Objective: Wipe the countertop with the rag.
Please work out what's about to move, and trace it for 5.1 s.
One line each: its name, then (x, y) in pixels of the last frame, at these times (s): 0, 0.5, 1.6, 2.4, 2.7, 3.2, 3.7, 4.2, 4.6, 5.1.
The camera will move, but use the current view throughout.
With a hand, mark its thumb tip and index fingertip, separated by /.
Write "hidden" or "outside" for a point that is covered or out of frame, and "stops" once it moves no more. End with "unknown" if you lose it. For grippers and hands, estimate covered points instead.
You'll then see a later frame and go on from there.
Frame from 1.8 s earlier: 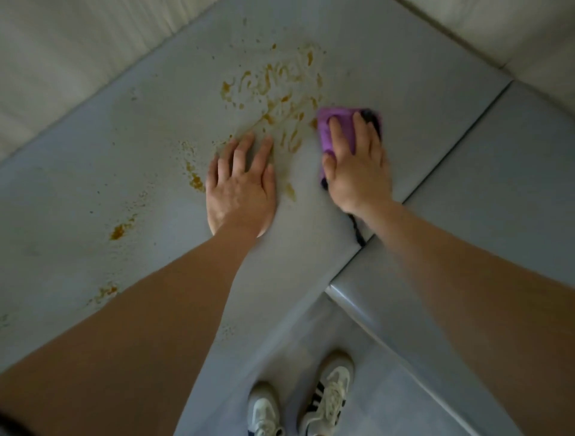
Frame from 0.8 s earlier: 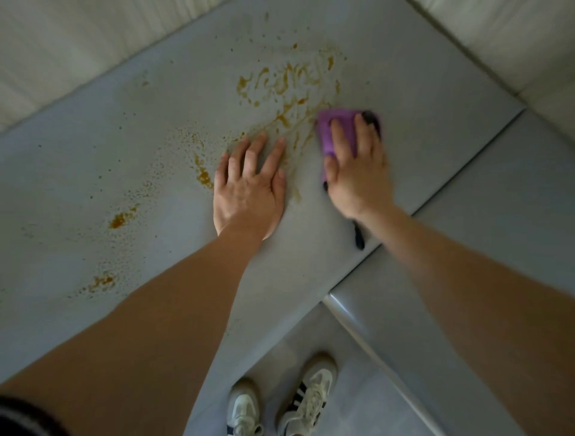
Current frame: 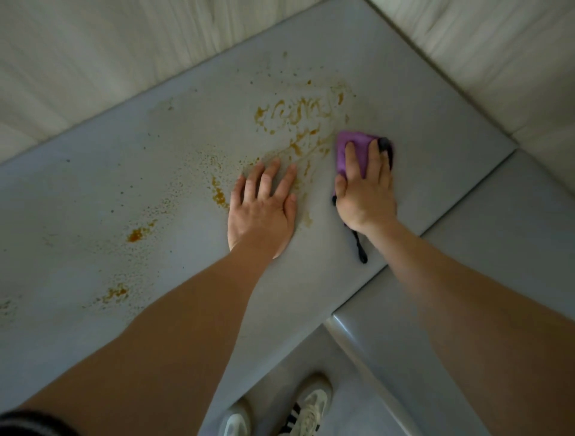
purple rag with black trim: (364, 166) (371, 153) (365, 109) (341, 96) (318, 54) (306, 35) (302, 35) (278, 49) (248, 62) (255, 60)
left hand: (291, 190)/(289, 157) (293, 126)/(285, 105) (290, 129)/(279, 107) (264, 116)/(253, 101) (251, 115)/(238, 98) stops
right hand: (341, 174)/(353, 141) (345, 160)/(355, 129) (350, 120)/(343, 103) (326, 106)/(319, 80) (300, 65)/(296, 43) (293, 44)/(287, 20) (295, 36)/(293, 6) (282, 51)/(257, 31) (257, 68)/(226, 49) (269, 65)/(242, 43)

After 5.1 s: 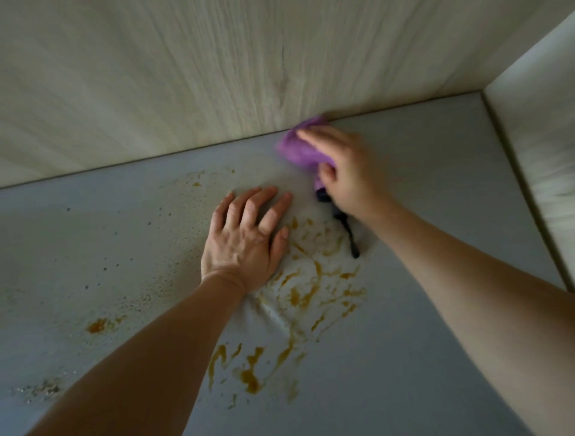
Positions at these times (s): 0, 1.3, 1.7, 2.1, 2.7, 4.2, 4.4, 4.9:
purple rag with black trim: (316, 153) (315, 203) (288, 163) (289, 171) (318, 190) (332, 272) (325, 261) (297, 213)
left hand: (283, 224)/(283, 188) (256, 229)/(249, 192) (254, 231)/(246, 194) (255, 231)/(247, 194) (255, 231)/(248, 195) (244, 275)/(244, 235) stops
right hand: (330, 165)/(309, 128) (314, 217)/(295, 187) (284, 177)/(266, 142) (283, 191)/(269, 144) (313, 201)/(304, 154) (313, 275)/(332, 233) (307, 269)/(323, 228) (281, 219)/(289, 178)

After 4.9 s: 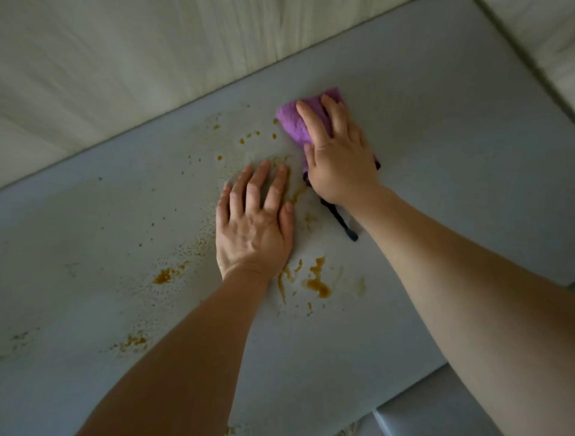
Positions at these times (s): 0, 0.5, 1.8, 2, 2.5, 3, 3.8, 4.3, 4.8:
purple rag with black trim: (319, 132) (304, 103) (276, 101) (220, 123) (233, 117) (237, 110) (272, 173) (289, 169) (295, 179)
left hand: (284, 199)/(274, 165) (285, 203)/(276, 166) (208, 189)/(195, 156) (208, 190)/(195, 158) (206, 190)/(195, 158) (207, 190)/(195, 160) (213, 169)/(208, 152) (265, 146)/(246, 138) (302, 159)/(302, 118)
right hand: (305, 141)/(303, 100) (293, 117)/(287, 76) (263, 101)/(247, 70) (213, 131)/(183, 105) (241, 132)/(209, 106) (244, 122)/(214, 98) (268, 184)/(245, 131) (297, 161)/(286, 150) (368, 152)/(361, 123)

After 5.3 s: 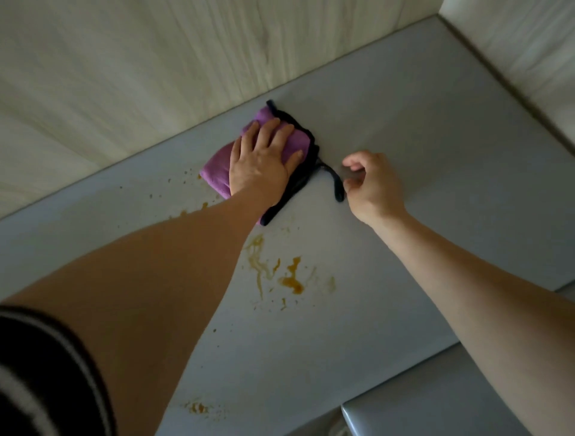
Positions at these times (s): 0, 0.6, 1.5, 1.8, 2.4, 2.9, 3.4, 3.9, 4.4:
purple rag with black trim: (261, 162) (250, 158) (304, 246) (298, 218) (293, 247) (295, 254) (330, 338) (252, 364) (240, 340)
left hand: (298, 148)/(288, 122) (284, 144)/(264, 117) (349, 255)/(339, 220) (337, 226)/(330, 192) (334, 256)/(327, 211) (331, 264)/(334, 223) (380, 370)/(381, 318) (293, 373)/(290, 317) (279, 341)/(277, 292)
right hand: (353, 179)/(345, 164) (354, 182)/(342, 163) (392, 257)/(395, 243) (394, 254)/(396, 235) (405, 273)/(405, 255) (428, 322)/(431, 299) (431, 354)/(426, 328) (361, 365)/(350, 327) (347, 330)/(334, 297)

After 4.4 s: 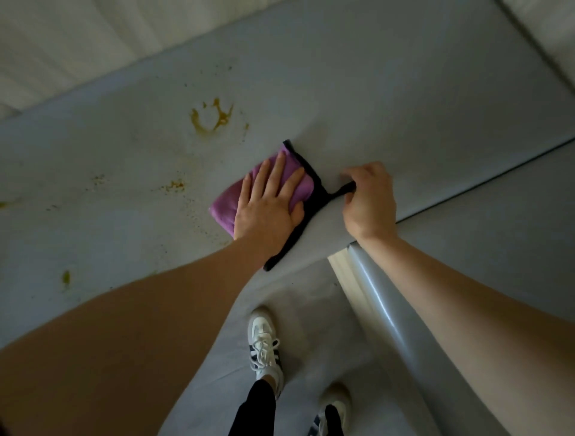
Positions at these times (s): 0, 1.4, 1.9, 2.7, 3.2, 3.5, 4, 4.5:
purple rag with black trim: (268, 200) (237, 108) (222, 85) (145, 98) (123, 111) (165, 135) (156, 121) (153, 119)
left hand: (301, 199)/(299, 163) (265, 105)/(260, 72) (249, 80)/(237, 46) (172, 76)/(156, 53) (145, 89)/(125, 71) (187, 121)/(183, 107) (184, 110)/(168, 81) (181, 105)/(168, 77)
right hand: (356, 188)/(346, 167) (297, 98)/(290, 85) (280, 78)/(271, 63) (240, 78)/(232, 60) (234, 83)/(223, 62) (237, 95)/(226, 84) (236, 110)/(229, 95) (248, 124)/(242, 108)

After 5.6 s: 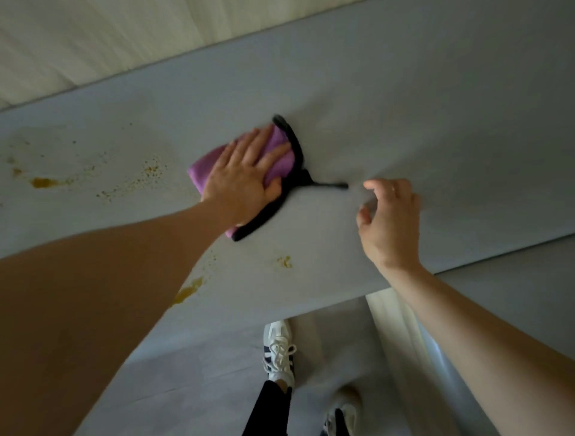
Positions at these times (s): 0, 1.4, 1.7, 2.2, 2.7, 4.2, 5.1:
purple rag with black trim: (247, 173) (234, 282) (210, 220) (213, 233) (212, 262) (166, 119) (153, 106)
left hand: (279, 182)/(283, 146) (271, 285)/(262, 240) (245, 215)/(237, 179) (248, 230)/(238, 190) (247, 262)/(240, 216) (197, 116)/(188, 78) (173, 92)/(166, 58)
right hand: (367, 210)/(367, 186) (317, 281)/(320, 255) (307, 255)/(305, 229) (303, 255)/(297, 227) (290, 241)/(281, 216) (227, 108)/(222, 88) (221, 127)/(212, 103)

